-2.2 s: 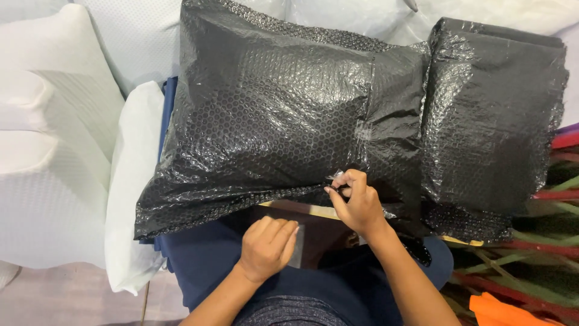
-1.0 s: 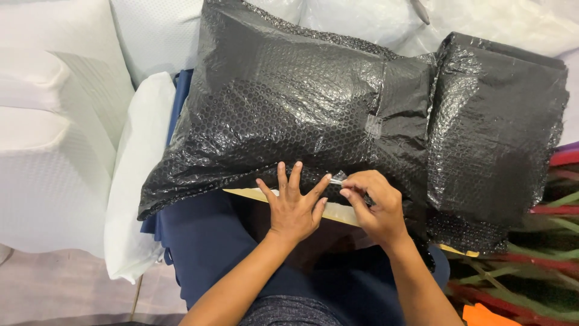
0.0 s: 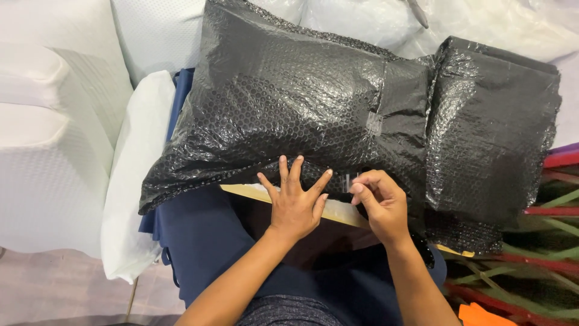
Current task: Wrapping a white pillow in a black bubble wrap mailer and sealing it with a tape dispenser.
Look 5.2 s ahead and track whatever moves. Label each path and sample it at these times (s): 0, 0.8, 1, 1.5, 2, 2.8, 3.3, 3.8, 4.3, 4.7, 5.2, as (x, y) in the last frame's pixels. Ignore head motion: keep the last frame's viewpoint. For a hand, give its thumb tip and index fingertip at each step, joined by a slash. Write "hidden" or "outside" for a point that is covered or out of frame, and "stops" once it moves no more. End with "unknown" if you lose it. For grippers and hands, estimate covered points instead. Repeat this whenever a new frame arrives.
pillow in black bubble wrap: (296, 115) (292, 111) (290, 112) (289, 111) (289, 109) (289, 108) (302, 109) (315, 112) (334, 119) (331, 121) (322, 120)
piece of clear tape: (349, 183) (317, 164) (316, 164) (315, 163) (316, 160) (313, 159) (317, 162) (323, 164) hidden hidden hidden
left hand: (325, 193)/(332, 173) (325, 191)/(325, 183) (324, 191)/(326, 182) (324, 190)/(327, 182) (323, 190)/(326, 181) (319, 191)/(315, 170) (319, 196)/(322, 176) (321, 198)/(323, 167) (341, 184)/(350, 173) (326, 206)/(330, 180) (326, 200)/(331, 179)
right hand: (356, 183)/(354, 181) (318, 168)/(320, 164) (317, 168)/(320, 162) (316, 167)/(320, 164) (316, 165)/(320, 161) (298, 185)/(305, 165) (310, 192)/(318, 168) (401, 248)/(418, 224) (430, 221)/(427, 210) (393, 235)/(397, 224) (400, 221)/(396, 214)

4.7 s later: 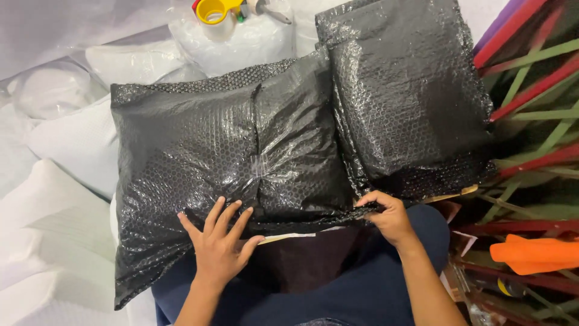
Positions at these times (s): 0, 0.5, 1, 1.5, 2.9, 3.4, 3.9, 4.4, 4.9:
pillow in black bubble wrap: (226, 161) (221, 163) (200, 159) (185, 141) (209, 160) stops
yellow tape dispenser: (217, 15) (217, 15) (217, 15) (209, 10) (213, 181) (219, 191) (220, 200) (230, 214) (228, 238)
left hand: (263, 233)/(252, 210) (267, 226)/(258, 206) (220, 201)/(212, 179) (219, 181)/(214, 175) (182, 178)/(202, 166) (185, 192)/(207, 182) (191, 200)/(215, 188) (196, 215)/(217, 202) (236, 250)/(224, 201)
right hand: (364, 216)/(358, 206) (359, 202)/(354, 197) (312, 98)/(314, 83) (216, 39)/outside (251, 159)/(255, 122) (235, 177)/(240, 164) (243, 171)/(242, 172) (250, 176)/(252, 179) (255, 201)/(258, 203)

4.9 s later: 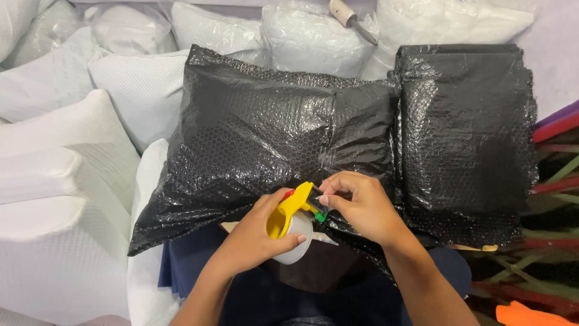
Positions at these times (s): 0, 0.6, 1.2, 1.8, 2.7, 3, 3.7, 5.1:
yellow tape dispenser: (292, 225) (276, 239) (275, 241) (281, 258) (281, 256) (282, 262) (288, 256) (312, 237)
piece of clear tape: hidden hidden hidden hidden (312, 223) (314, 235) (321, 231) (333, 233)
left hand: (303, 238)/(292, 190) (286, 256)/(281, 206) (290, 250)/(280, 204) (300, 229)/(304, 213) (297, 238)/(301, 221) (304, 241)/(306, 236) (304, 242)/(304, 232) (325, 239)/(317, 217)
right hand: (323, 199)/(325, 202) (322, 196)/(319, 201) (307, 220)/(311, 222) (311, 227)/(315, 231) (313, 221)/(318, 229) (317, 223)/(320, 230) (340, 206)/(318, 231) (326, 220)/(327, 224)

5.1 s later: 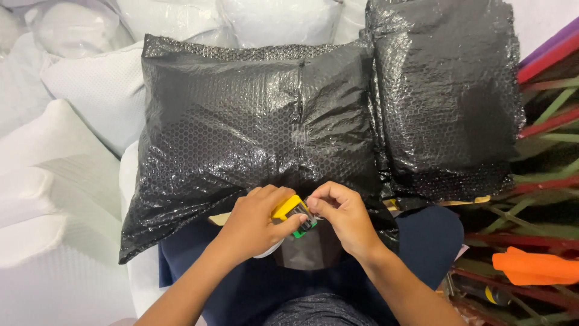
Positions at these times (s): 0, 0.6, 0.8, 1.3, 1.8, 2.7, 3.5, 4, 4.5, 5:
yellow tape dispenser: (285, 220) (315, 176) (322, 157) (382, 136) (433, 101) (449, 83) (456, 86) stops
piece of clear tape: (314, 211) (345, 167) (371, 170) hidden hidden hidden (359, 199) (346, 217) (336, 231) (345, 248)
left hand: (303, 219)/(295, 198) (339, 191)/(326, 158) (333, 142)/(326, 130) (385, 109)/(391, 110) (413, 65)/(422, 80) (432, 70)/(417, 75) (356, 202)/(360, 203) (333, 200)/(335, 201) (340, 214)/(333, 211) (339, 242)/(344, 242)
right hand: (305, 199)/(307, 203) (338, 155)/(339, 156) (376, 163)/(368, 163) (426, 154)/(413, 140) (475, 93)/(463, 99) (493, 55)/(501, 57) (360, 197)/(359, 172) (372, 248)/(341, 200) (343, 226)/(344, 232) (352, 241)/(352, 241)

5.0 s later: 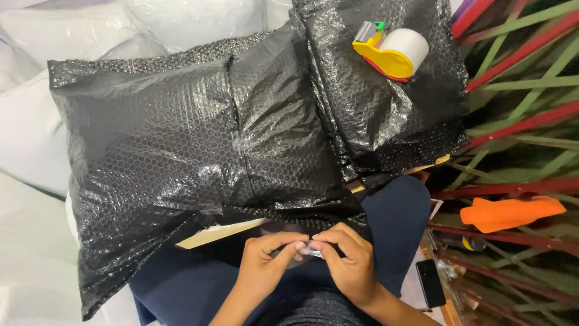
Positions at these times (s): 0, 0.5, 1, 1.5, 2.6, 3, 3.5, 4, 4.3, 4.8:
piece of clear tape: (309, 249) (373, 229) (363, 157) (358, 156) (342, 139) (341, 139) (349, 152) (332, 154) (327, 153) (321, 153)
left hand: (303, 243)/(308, 241) (332, 234)/(329, 198) (346, 209)/(326, 185) (323, 180)/(315, 176) (319, 157)/(314, 142) (323, 167)/(320, 156) (318, 171)/(315, 156) (315, 172)/(314, 156) stops
right hand: (314, 240)/(315, 241) (366, 239)/(381, 235) (352, 170)/(373, 152) (345, 170)/(367, 154) (327, 160)/(347, 133) (329, 159)/(349, 134) (347, 157)/(351, 149) (335, 147)/(331, 145) (328, 150)/(326, 147) (324, 150)/(319, 148)

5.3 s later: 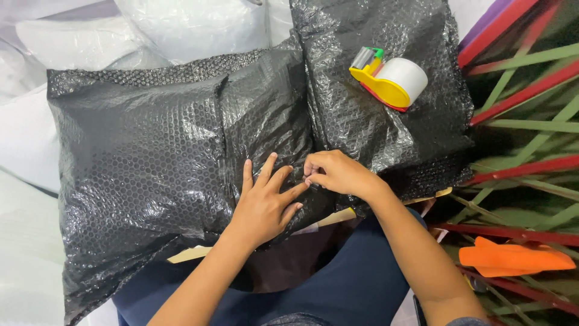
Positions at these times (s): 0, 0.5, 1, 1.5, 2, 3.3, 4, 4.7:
pillow in black bubble wrap: (183, 156) (185, 156) (185, 156) (187, 155) (185, 154) (170, 167) (181, 170) (181, 166)
left hand: (299, 205)/(302, 185) (298, 205)/(302, 183) (300, 203)/(302, 181) (312, 204)/(312, 179) (308, 198)/(306, 175) (263, 220)/(262, 213) (293, 212)/(287, 183) (290, 194)/(291, 182)
right hand: (312, 177)/(310, 175) (316, 171)/(317, 159) (310, 199)/(310, 182) (309, 201)/(310, 183) (309, 200)/(309, 181) (327, 189)/(327, 172) (315, 179)/(324, 161) (317, 182)/(324, 169)

